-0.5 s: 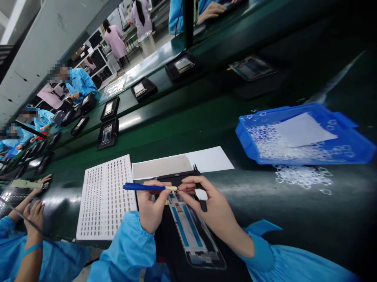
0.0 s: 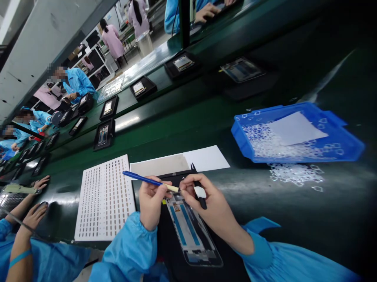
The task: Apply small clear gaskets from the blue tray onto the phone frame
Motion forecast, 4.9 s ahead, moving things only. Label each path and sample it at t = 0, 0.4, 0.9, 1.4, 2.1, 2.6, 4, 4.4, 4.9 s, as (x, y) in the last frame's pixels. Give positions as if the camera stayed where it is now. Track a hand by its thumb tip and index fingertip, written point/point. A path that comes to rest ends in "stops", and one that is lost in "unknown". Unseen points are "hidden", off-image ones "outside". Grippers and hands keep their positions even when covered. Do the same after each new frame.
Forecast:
blue pen-like pickup tool: (150, 181) (141, 181) (148, 184) (148, 183) (160, 185) (166, 187) (190, 214) (190, 217) (193, 176)
black tweezers with white wrap: (199, 189) (310, 143) (253, 161) (297, 138) (194, 184) (196, 186) (308, 144) (360, 131) (213, 148)
left hand: (166, 183)/(159, 182) (158, 183)/(150, 182) (166, 187)/(158, 185) (165, 186)/(159, 184) (173, 187)/(172, 186) (179, 191)/(179, 190) (172, 201)/(182, 194) (170, 203)/(182, 194) (177, 166)/(187, 161)
right hand: (184, 189)/(184, 186) (277, 139)/(273, 132) (219, 161)/(224, 156) (277, 140)/(275, 135) (199, 188)/(181, 181) (203, 192)/(183, 182) (289, 153)/(281, 137) (320, 127)/(292, 135) (194, 147)/(198, 150)

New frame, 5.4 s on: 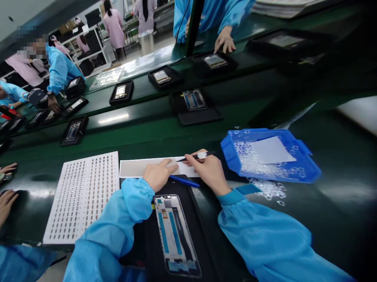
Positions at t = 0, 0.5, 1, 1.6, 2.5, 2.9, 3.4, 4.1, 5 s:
blue pen-like pickup tool: (183, 181) (168, 182) (172, 185) (173, 185) (175, 187) (140, 202) (138, 166) (135, 132) (137, 281)
black tweezers with white wrap: (198, 157) (198, 190) (196, 192) (196, 192) (194, 198) (212, 199) (240, 200) (189, 189) (223, 186)
black tray with phone frame: (176, 234) (176, 234) (176, 234) (176, 234) (176, 234) (174, 230) (173, 223) (108, 123) (108, 123)
black tray with phone frame: (194, 104) (194, 104) (194, 104) (194, 104) (194, 104) (194, 104) (194, 104) (194, 104) (188, 218)
left hand: (168, 170)/(178, 166) (166, 188)/(164, 192) (168, 192)/(166, 195) (169, 194)/(168, 195) (169, 195)/(167, 193) (143, 208)/(142, 195) unknown
right hand: (184, 154)/(189, 159) (181, 187)/(185, 194) (180, 190)/(182, 197) (181, 189)/(183, 196) (178, 195)/(182, 200) (195, 192)/(193, 194) (223, 186)/(208, 176) (183, 188)/(172, 180) (209, 179)/(210, 167)

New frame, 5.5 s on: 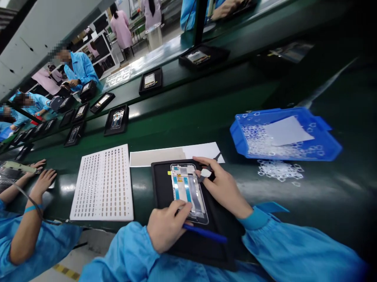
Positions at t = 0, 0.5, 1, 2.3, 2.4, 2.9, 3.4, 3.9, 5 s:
blue pen-like pickup tool: (201, 232) (119, 213) (100, 151) (144, 165) (146, 167) (151, 160) (151, 166) (166, 172) (187, 203)
black tweezers with white wrap: (208, 169) (202, 176) (188, 183) (192, 170) (192, 170) (200, 168) (287, 140) (202, 177) (202, 179)
black tray with phone frame: (188, 204) (185, 212) stops
left hand: (188, 225)/(189, 209) (130, 193)/(141, 207) (111, 150)/(110, 147) (162, 166)/(159, 165) (163, 167)/(161, 166) (165, 162)/(159, 162) (168, 170)/(164, 169) (180, 176)/(178, 176) (172, 186)/(180, 181)
right hand: (198, 171)/(193, 158) (195, 177)/(184, 167) (192, 187)/(172, 176) (172, 169)/(177, 163) (174, 168)/(178, 163) (185, 167)/(189, 164) (278, 146)/(263, 136) (199, 177)/(187, 171) (202, 182)/(186, 173)

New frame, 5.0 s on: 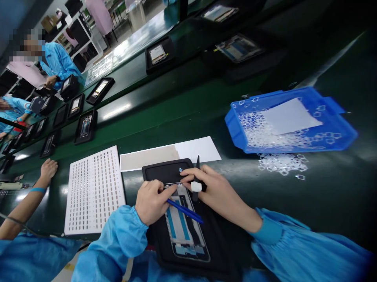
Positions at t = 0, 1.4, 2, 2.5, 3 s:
blue pen-like pickup tool: (183, 210) (186, 173) (175, 172) (177, 174) (181, 177)
black tweezers with white wrap: (197, 181) (199, 144) (205, 182) stops
left hand: (166, 192)/(174, 185) (179, 161)/(175, 160) (172, 179)/(172, 181) (173, 181)/(172, 184) (175, 183)/(173, 182)
right hand: (197, 185)/(179, 175) (185, 142)/(193, 145) (186, 178)/(192, 187) stops

